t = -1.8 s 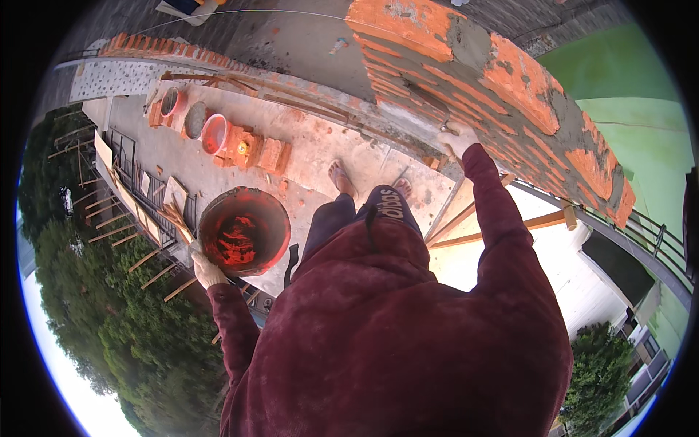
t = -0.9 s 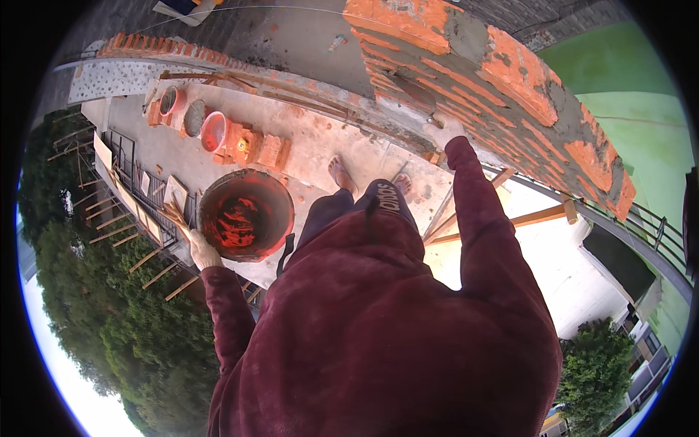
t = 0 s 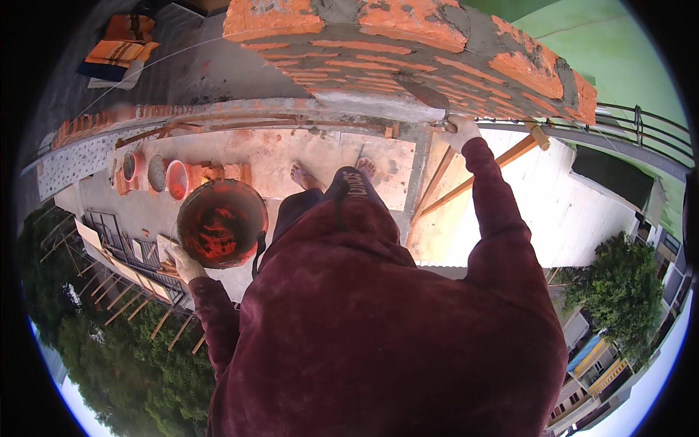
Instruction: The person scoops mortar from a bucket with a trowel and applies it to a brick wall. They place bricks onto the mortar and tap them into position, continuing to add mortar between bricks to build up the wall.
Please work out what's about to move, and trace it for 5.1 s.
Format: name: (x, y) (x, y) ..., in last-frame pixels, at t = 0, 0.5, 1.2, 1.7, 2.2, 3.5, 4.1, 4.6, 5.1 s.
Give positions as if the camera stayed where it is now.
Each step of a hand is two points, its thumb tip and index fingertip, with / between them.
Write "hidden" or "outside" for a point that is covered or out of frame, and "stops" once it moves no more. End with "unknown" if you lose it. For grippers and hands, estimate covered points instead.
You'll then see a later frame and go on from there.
orange mortar-stained bucket: (222, 224) (221, 231) (241, 176) (240, 135) (263, 138) (372, 148) (374, 134) (300, 136) (312, 141)
steel trowel with wooden handle: (428, 98) (464, 107) (397, 107) (261, 152) (281, 150) (349, 175) (383, 167) (426, 114) (431, 100)
left hand: (172, 246)/(177, 241) (169, 254)/(179, 247) (179, 174)/(191, 168) (191, 86)/(201, 98) (239, 70)/(240, 80) (342, 102)/(345, 107) (352, 94)/(353, 105) (280, 106)/(278, 117) (287, 126)/(285, 124)
right hand: (442, 134)/(448, 127) (463, 116)/(462, 106) (409, 148)/(416, 134) (288, 183)/(288, 177) (323, 163)/(322, 152) (357, 212)/(364, 203) (370, 198)/(378, 193) (405, 122)/(410, 127) (400, 109)/(412, 109)

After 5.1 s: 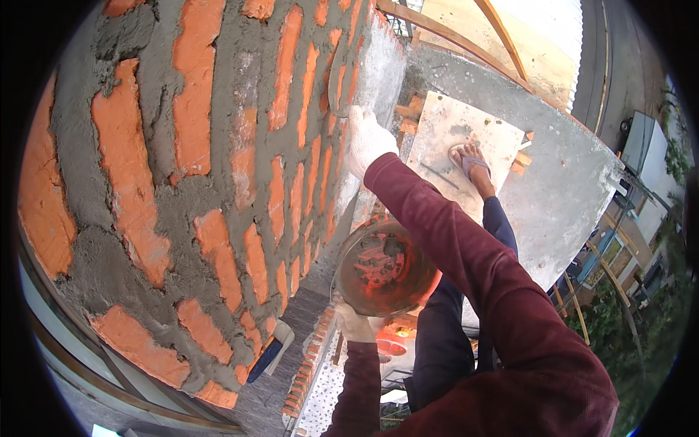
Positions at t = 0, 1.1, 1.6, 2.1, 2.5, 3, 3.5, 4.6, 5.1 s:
orange mortar-stained bucket: (387, 265) (389, 302) (372, 415) outside (415, 302) (373, 208) (396, 262) (396, 273) (384, 370)
steel trowel with wooden handle: (337, 87) (419, 303) (429, 342) (421, 332) (407, 301) (416, 156) (364, 59) (388, 161) (382, 328)
left hand: (355, 301)/(355, 295) (287, 311)/(306, 297) (235, 409)/(248, 362) outside/(292, 427) (285, 321)/(312, 303) (323, 246)/(330, 242) (362, 290)/(373, 289) (334, 297)/(353, 293) (256, 367)/(275, 333)
right hand: (355, 143)/(356, 121) (481, 324)/(489, 322) (534, 348)/(539, 321) (516, 319)/(499, 308) (472, 317)/(469, 304) (448, 207)/(445, 194) (382, 100)/(386, 97) (441, 236)/(442, 193) (460, 355)/(480, 318)

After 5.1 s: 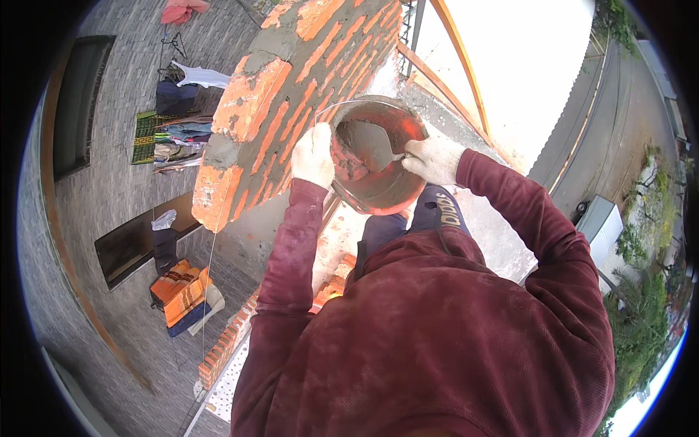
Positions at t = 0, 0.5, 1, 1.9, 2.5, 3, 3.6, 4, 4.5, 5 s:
orange mortar-stained bucket: (374, 154) (393, 149) (392, 141) (406, 157) (394, 168) (366, 149) (330, 211) (337, 210) (342, 203) (333, 224)
steel trowel with wooden handle: (372, 146) (415, 158) (401, 124) (396, 151) (374, 192) (383, 164) (377, 89) (367, 81) (374, 80) (356, 77)
left hand: (321, 128)/(325, 131) (325, 124)/(333, 118) (315, 114)/(327, 114) (379, 118)/(391, 104) (345, 148)/(346, 155) (322, 155)/(326, 160) (299, 218)/(308, 226) (305, 224)/(310, 228) (316, 218)/(317, 225) (303, 240)/(306, 243)
right hand: (406, 162)/(415, 159) (437, 183)/(439, 199) (429, 164)/(429, 183) (447, 160)/(445, 152) (413, 214)/(407, 205) (407, 198)/(403, 185) (375, 114)/(378, 110) (360, 106)/(363, 103) (368, 107)/(373, 103) (348, 109)/(354, 102)

